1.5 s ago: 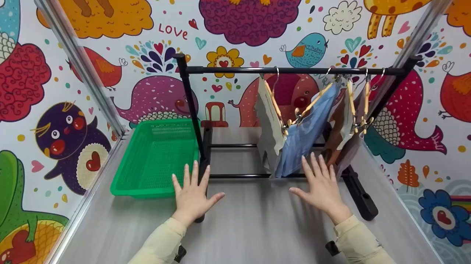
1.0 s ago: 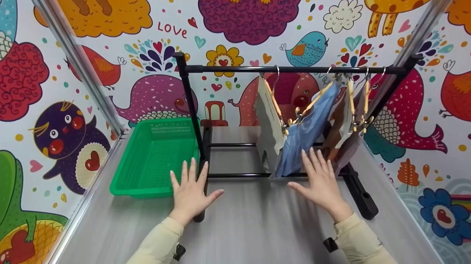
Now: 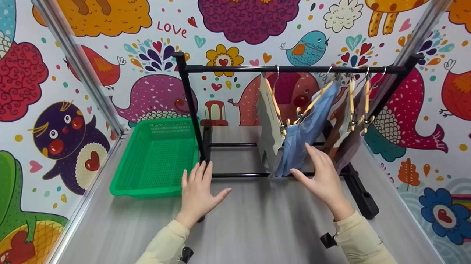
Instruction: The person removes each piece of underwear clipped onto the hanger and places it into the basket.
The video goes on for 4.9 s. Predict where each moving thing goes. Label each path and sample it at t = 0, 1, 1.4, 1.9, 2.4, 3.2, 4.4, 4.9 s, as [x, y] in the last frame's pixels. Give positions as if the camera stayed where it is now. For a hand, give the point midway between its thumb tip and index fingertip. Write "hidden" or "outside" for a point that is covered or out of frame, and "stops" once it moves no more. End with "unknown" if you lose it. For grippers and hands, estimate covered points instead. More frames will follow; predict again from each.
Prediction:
right hand: [299, 160] [298, 148] [297, 137] [288, 125] [279, 119] [269, 116] [281, 116] [285, 116]

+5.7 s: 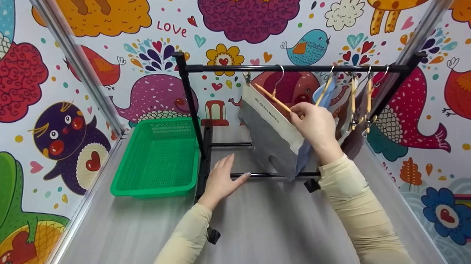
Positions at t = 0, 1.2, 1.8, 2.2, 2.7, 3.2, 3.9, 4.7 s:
grey underwear with cream waistband: [273, 133] [274, 136] [274, 144] [271, 153] [265, 164] [261, 167] [256, 169] [247, 163]
wooden clip hanger: [274, 99] [278, 97] [277, 110] [270, 121] [262, 136] [258, 142] [256, 144] [253, 138]
left hand: [241, 167] [232, 139] [224, 130] [221, 126] [216, 121] [216, 128] [209, 137] [203, 134]
right hand: [291, 115] [300, 118] [303, 131] [298, 140] [289, 152] [287, 155] [286, 153] [285, 144]

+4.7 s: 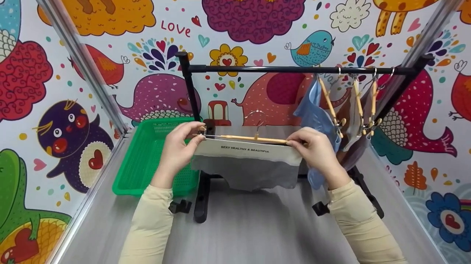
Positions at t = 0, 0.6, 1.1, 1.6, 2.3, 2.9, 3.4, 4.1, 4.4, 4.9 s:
grey underwear with cream waistband: [249, 165] [249, 176] [248, 185] [249, 190] [248, 192] stops
wooden clip hanger: [255, 139] [254, 150] [253, 157] [251, 165] [251, 170] stops
left hand: [205, 134] [208, 149] [210, 158] [209, 166] [210, 170] [210, 170] [211, 168] [210, 167] stops
right hand: [287, 145] [284, 154] [281, 162] [277, 168] [276, 174] stops

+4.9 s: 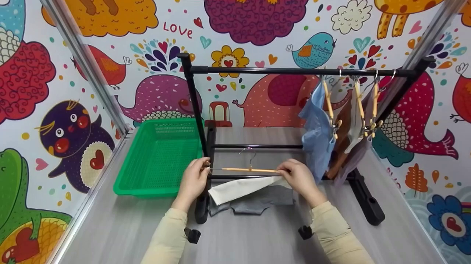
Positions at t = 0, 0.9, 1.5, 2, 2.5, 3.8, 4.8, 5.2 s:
left hand: [209, 166] [224, 166] [231, 172] [231, 175] [231, 176] [227, 178] stops

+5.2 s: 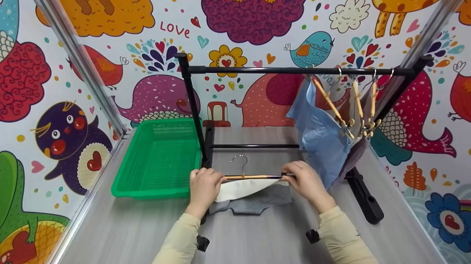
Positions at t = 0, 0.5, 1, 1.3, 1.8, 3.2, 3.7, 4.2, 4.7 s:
wooden clip hanger: [244, 177] [244, 176] [245, 174] [244, 174] [244, 174] [248, 177] [250, 178] [251, 179] [255, 179]
left hand: [225, 181] [225, 180] [225, 178] [225, 179] [226, 179] [230, 181] [231, 182] [232, 182] [235, 179]
right hand: [281, 179] [282, 176] [283, 174] [283, 174] [281, 172] [265, 180] [266, 182] [268, 184] [271, 184]

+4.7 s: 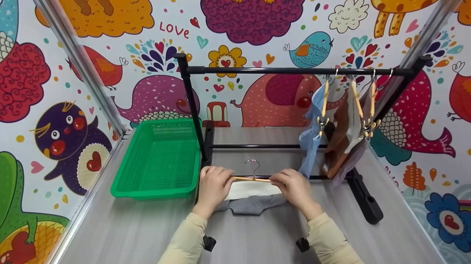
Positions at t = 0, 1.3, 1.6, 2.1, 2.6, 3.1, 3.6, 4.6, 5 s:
wooden clip hanger: [254, 179] [266, 172] [268, 172] [269, 173] [271, 172] stops
left hand: [234, 179] [247, 196] [249, 198] [253, 200] [253, 202] [252, 204] [252, 209] [247, 207] [245, 205]
right hand: [270, 184] [283, 181] [283, 181] [284, 182] [286, 182] stops

